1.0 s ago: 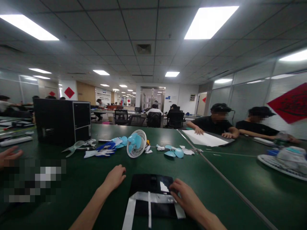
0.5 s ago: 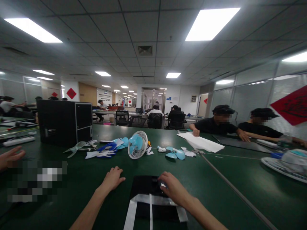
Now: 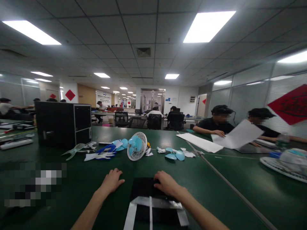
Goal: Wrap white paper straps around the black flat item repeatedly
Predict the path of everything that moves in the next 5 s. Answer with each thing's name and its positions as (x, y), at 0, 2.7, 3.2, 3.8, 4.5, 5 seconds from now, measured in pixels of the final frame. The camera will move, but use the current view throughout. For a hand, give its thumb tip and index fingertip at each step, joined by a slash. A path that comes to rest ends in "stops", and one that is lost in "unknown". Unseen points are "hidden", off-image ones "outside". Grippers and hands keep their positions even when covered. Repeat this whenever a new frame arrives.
black flat monitor base: (156, 203) (229, 210) stops
white paper strap assembly: (151, 202) (220, 199) (208, 165) (209, 159) (210, 166) (207, 161)
right hand: (155, 186)/(154, 181) (246, 223)/(243, 219) (227, 187)/(228, 183) (223, 177)/(223, 171) (228, 178)/(226, 177) (218, 174)/(214, 170)

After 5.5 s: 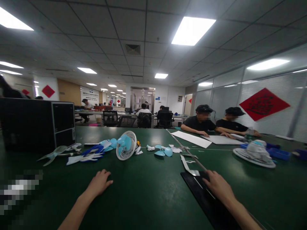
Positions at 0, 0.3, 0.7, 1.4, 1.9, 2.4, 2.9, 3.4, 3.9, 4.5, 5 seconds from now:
black flat monitor base: (204, 197) (205, 196) (188, 198) (147, 204) (151, 205) (149, 198) (147, 196) stops
white paper strap assembly: (188, 165) (188, 165) (188, 165) (188, 165) (187, 165) (192, 159) (178, 150) (146, 174) (143, 191) (143, 202) (143, 202)
left hand: (111, 181)/(111, 174) (111, 182)/(111, 174) (112, 182)/(111, 174) (136, 206)/(138, 182) (135, 204)/(135, 181) (133, 196)/(131, 177) (127, 174)/(127, 167) (125, 166)/(130, 168) (130, 190)/(129, 191) (129, 204)/(125, 205) (127, 204)/(125, 205)
right hand: (203, 178)/(204, 177) (214, 187)/(216, 189) unknown

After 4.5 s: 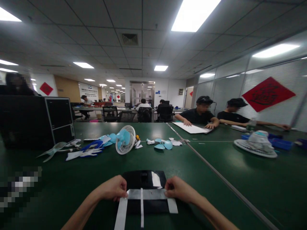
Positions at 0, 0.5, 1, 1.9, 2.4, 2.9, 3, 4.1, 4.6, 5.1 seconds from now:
left hand: (128, 196)/(125, 197) (126, 196)/(125, 197) (131, 198)/(144, 198) (133, 196)/(142, 198) (133, 197)/(141, 200) (134, 197)/(141, 199) (134, 197)/(142, 198) (135, 197)/(143, 195) (135, 198)/(141, 194) (127, 200)/(131, 197)
right hand: (167, 194)/(165, 193) (167, 194)/(165, 191) (167, 195)/(165, 193) (148, 205)/(141, 202) (146, 214)/(142, 208) (142, 223)/(141, 211) (141, 222)/(141, 211) unknown

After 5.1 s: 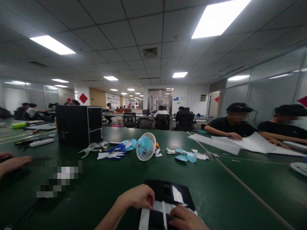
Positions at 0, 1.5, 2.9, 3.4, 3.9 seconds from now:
black flat monitor base: (167, 199) (180, 201) hidden (259, 229) (259, 229)
white paper strap assembly: (164, 208) (176, 199) hidden hidden (222, 165)
left hand: (150, 211)/(154, 208) (134, 178)/(135, 178) (132, 180)/(132, 175) stops

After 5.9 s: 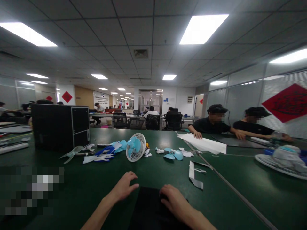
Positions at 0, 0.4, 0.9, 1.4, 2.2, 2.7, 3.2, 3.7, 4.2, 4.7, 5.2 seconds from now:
black flat monitor base: (153, 210) (160, 210) (158, 209) (158, 210) (159, 202) (159, 200) stops
white paper strap assembly: (194, 174) (194, 174) (193, 172) (194, 172) (197, 169) (195, 156) (158, 174) (156, 184) (153, 204) stops
left hand: (139, 185)/(139, 178) (147, 212)/(150, 186) (145, 210)/(146, 184) (146, 203)/(145, 181) (145, 197)/(144, 179) (141, 180)/(139, 170) (135, 167)/(141, 170) (141, 181)/(141, 180) (136, 206)/(136, 204) (136, 206)/(135, 204) (135, 206)/(137, 202)
right hand: (164, 201)/(160, 199) (186, 177)/(185, 174) (192, 180)/(195, 181) (193, 180)/(195, 181) (203, 178)/(202, 180) (203, 164)/(200, 161) (180, 184)/(177, 185) (176, 186)/(175, 192) (178, 209)/(175, 209) (177, 209)/(174, 207) (178, 210)/(174, 204)

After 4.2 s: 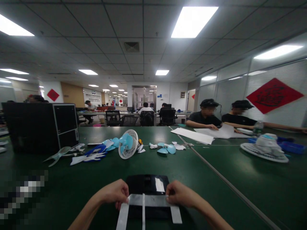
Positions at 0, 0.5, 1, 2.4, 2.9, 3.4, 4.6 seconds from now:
left hand: (128, 203)/(128, 200) (127, 203)/(127, 201) (127, 203)/(129, 199) (132, 201)/(142, 203) (133, 202)/(142, 203) (135, 202)/(139, 202) (129, 204)/(131, 202)
right hand: (170, 201)/(168, 201) (170, 201)/(166, 199) (170, 202)/(167, 197) (148, 221)/(144, 213) outside/(143, 229) (153, 213)/(147, 215) (171, 206)/(166, 206)

